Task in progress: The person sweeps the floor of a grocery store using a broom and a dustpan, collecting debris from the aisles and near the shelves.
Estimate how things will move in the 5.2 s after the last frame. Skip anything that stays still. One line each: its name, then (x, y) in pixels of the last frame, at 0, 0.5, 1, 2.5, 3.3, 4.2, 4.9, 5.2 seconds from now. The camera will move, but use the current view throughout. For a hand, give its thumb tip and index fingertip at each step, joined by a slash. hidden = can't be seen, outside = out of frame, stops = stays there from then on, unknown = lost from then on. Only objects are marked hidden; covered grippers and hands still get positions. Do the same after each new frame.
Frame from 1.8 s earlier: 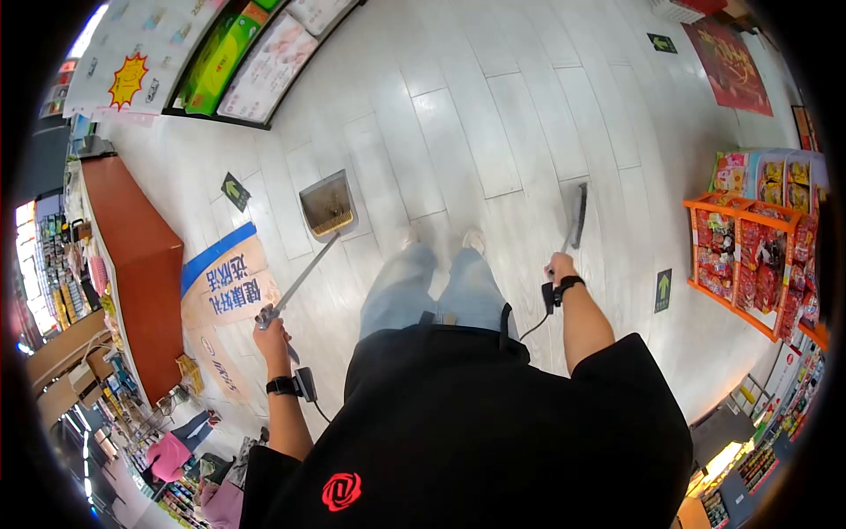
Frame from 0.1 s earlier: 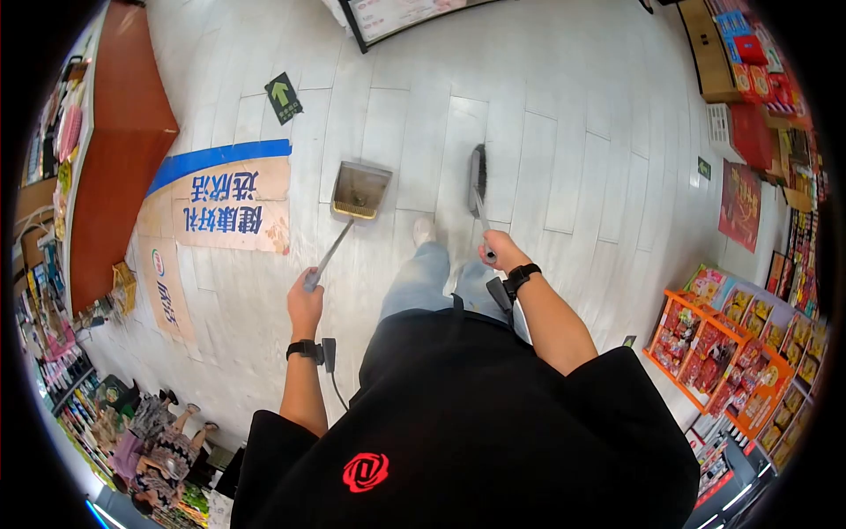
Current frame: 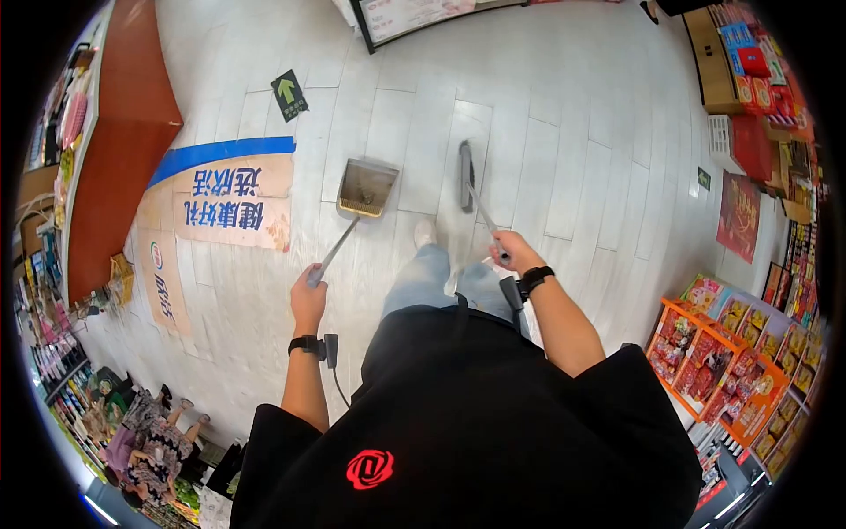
grey long-handled broom: (468, 181) (490, 135) (471, 51) (331, 173) (304, 242) (353, 275) (418, 104) (435, 107)
grey long-handled dustpan: (366, 190) (354, 186) (348, 190) (354, 283) (343, 328) (411, 406) (378, 305) (359, 245)
left hand: (320, 281)/(317, 263) (323, 298)/(317, 281) (360, 341)/(344, 328) (452, 394)/(434, 392) (428, 411)/(415, 406) (486, 437)/(475, 437) (441, 398)/(427, 393) (402, 373)/(386, 362)
right hand: (492, 231)/(492, 236) (533, 186)/(535, 193) (496, 101)/(494, 100) (427, 136)/(413, 132) (406, 200)/(392, 193) (401, 178)/(387, 183) (521, 120)/(512, 113) (516, 145)/(511, 139)

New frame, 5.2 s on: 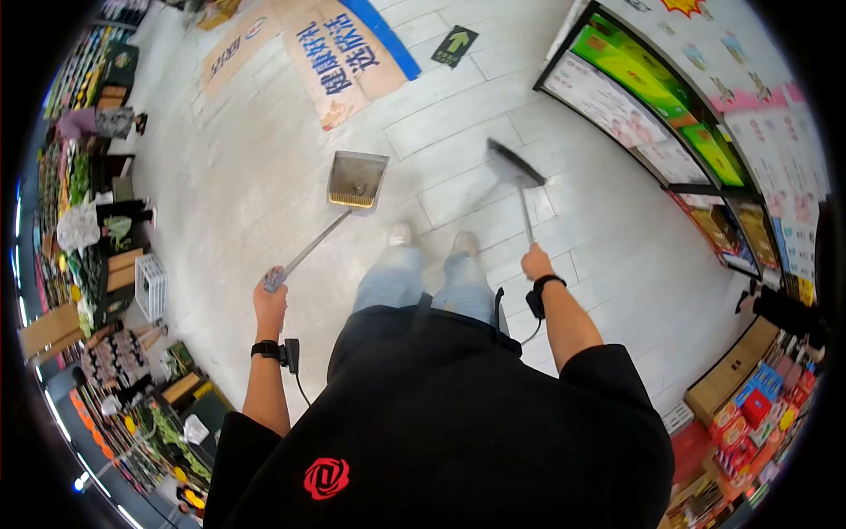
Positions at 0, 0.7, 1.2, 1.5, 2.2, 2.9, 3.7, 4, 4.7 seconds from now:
grey long-handled broom: (516, 167) (454, 70) (409, 88) (433, 136) (461, 162) (492, 75) (421, 38) outside (496, 2)
grey long-handled dustpan: (357, 181) (343, 99) (320, 121) (329, 116) (375, 90) (348, 118) (333, 73) (358, 43) (388, 5)
left hand: (281, 284)/(281, 266) (273, 196)/(276, 183) (253, 194)/(258, 184) (259, 188)/(264, 176) (274, 154)/(281, 143) (257, 191)/(264, 179) (273, 155)/(276, 144) (295, 129)/(297, 119) (335, 52)/(330, 51)
right hand: (530, 252)/(533, 246) (470, 154)/(476, 154) (454, 178)/(459, 165) (469, 250)/(475, 239) (431, 245)/(433, 244) (483, 143)/(489, 142) (457, 124)/(467, 121) (499, 44)/(498, 46) (535, 50)/(536, 52)

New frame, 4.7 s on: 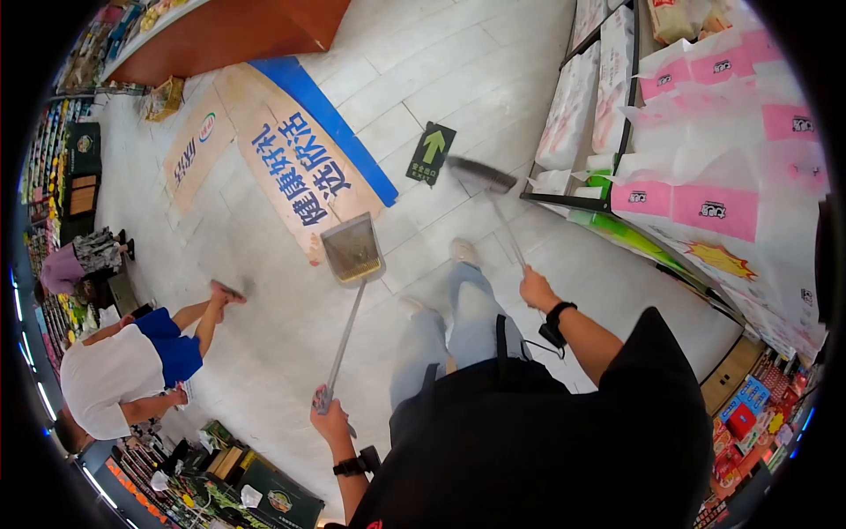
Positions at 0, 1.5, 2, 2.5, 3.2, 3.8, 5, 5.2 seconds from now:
grey long-handled broom: (482, 176) (396, 103) (352, 20) outside (352, 9) (361, 51) (349, 145) (349, 162)
grey long-handled dustpan: (352, 251) (270, 228) (248, 125) (246, 91) (249, 71) (239, 136) (279, 268) (286, 285)
left hand: (334, 399)/(324, 383) (290, 322)/(283, 312) (245, 238)/(241, 231) (218, 178)/(214, 181) (221, 156)/(217, 158) (234, 250)/(231, 242) (325, 372)/(316, 368) (344, 384)/(334, 380)
right hand: (527, 280)/(528, 265) (475, 181)/(481, 165) (410, 60)/(419, 53) outside (445, 23)/(446, 20) (413, 86)/(418, 86) (446, 138)/(439, 131) (467, 141)/(461, 134)

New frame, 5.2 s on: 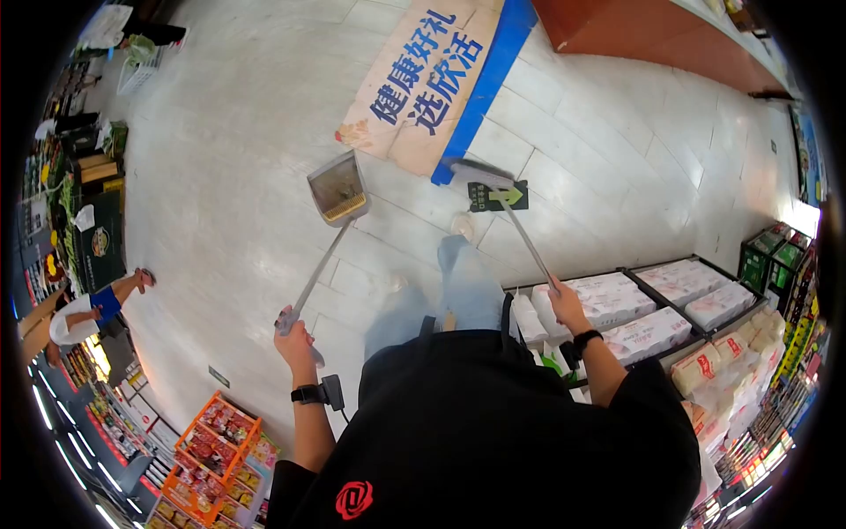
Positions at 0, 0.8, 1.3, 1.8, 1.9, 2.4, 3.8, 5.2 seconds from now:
grey long-handled broom: (484, 176) (396, 265) (432, 283) (399, 330) (387, 336) (425, 310) (318, 358) (322, 435)
grey long-handled dustpan: (338, 190) (301, 276) (317, 334) (326, 355) (325, 355) (320, 349) (337, 338) (339, 335)
left hand: (300, 320)/(291, 304) (284, 401)/(277, 391) (312, 436)/(306, 429) (337, 461)/(329, 455) (337, 463)/(330, 457) (328, 464)/(321, 457) (293, 444)/(278, 431) (325, 441)/(332, 439)
right hand: (549, 289)/(550, 275) (448, 339)/(449, 336) (467, 352)/(468, 348) (432, 375)/(434, 374) (439, 379)/(441, 375) (434, 347)/(436, 345) (361, 397)/(366, 394) (330, 410)/(334, 406)

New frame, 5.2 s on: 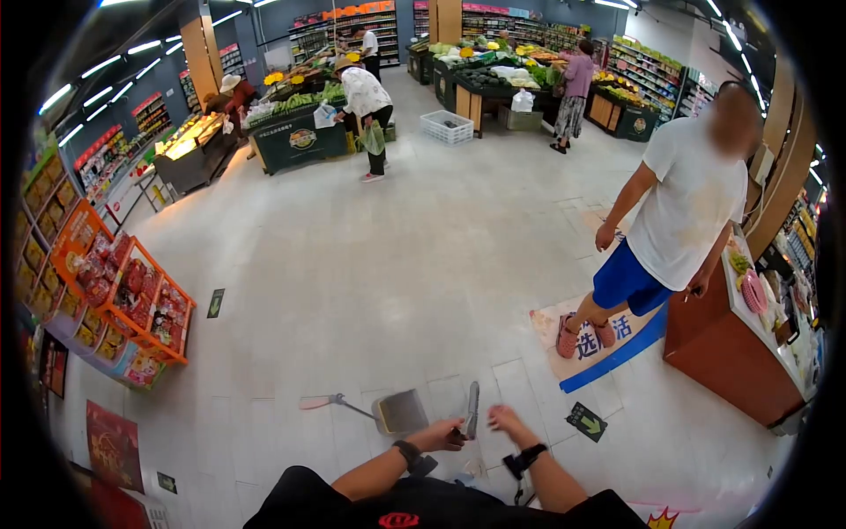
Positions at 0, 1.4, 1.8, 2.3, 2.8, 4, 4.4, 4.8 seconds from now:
grey long-handled broom: (472, 411) (487, 427) (501, 436) (524, 423) (532, 420) (550, 453) (543, 449) (539, 450)
left hand: (461, 421)/(467, 426) (481, 437)/(478, 437) (497, 439)/(494, 441) (542, 451)/(537, 455) (495, 410)/(498, 389) unknown
right hand: (490, 404)/(490, 407) (501, 162)/(500, 128) (532, 343)/(524, 333) (524, 439)/(513, 450) (550, 434)/(546, 442) (577, 463)/(576, 465) (571, 461)/(567, 461) (569, 463)/(566, 463)

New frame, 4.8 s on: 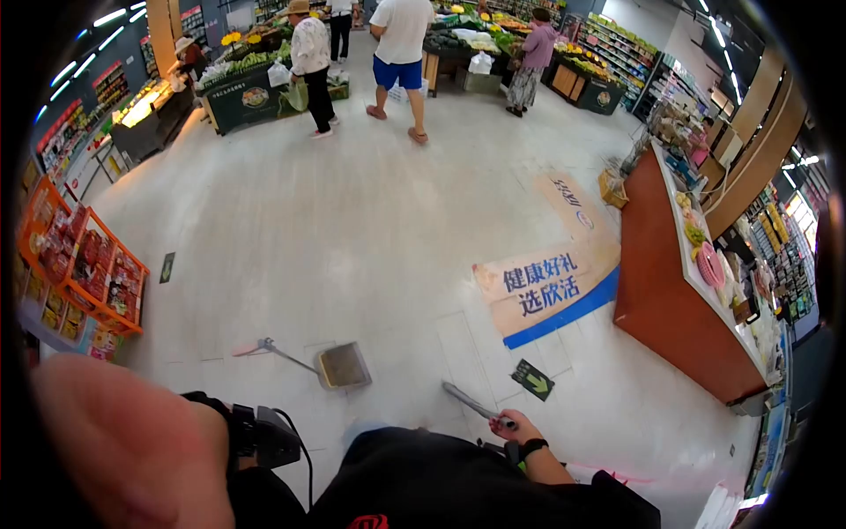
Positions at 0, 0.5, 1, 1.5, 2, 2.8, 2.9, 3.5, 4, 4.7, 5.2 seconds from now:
grey long-handled broom: (469, 401) (473, 396) (445, 385) (415, 387) (406, 388) (383, 383) (387, 380) (396, 372) (426, 362) (414, 368) (409, 363)
grey long-handled dustpan: (342, 366) (342, 366) (342, 366) (342, 366) (342, 366) (277, 349) (278, 350) (279, 347) (293, 344) stops
right hand: (502, 416)/(499, 416) (497, 410)/(494, 414) (473, 421)/(471, 423) (446, 426)/(446, 430) (429, 444)/(428, 443) (401, 439)/(404, 441) (407, 436)/(408, 441) (411, 428)/(407, 436) (411, 408)/(410, 411) (388, 415)/(386, 416) (418, 411)/(417, 414)

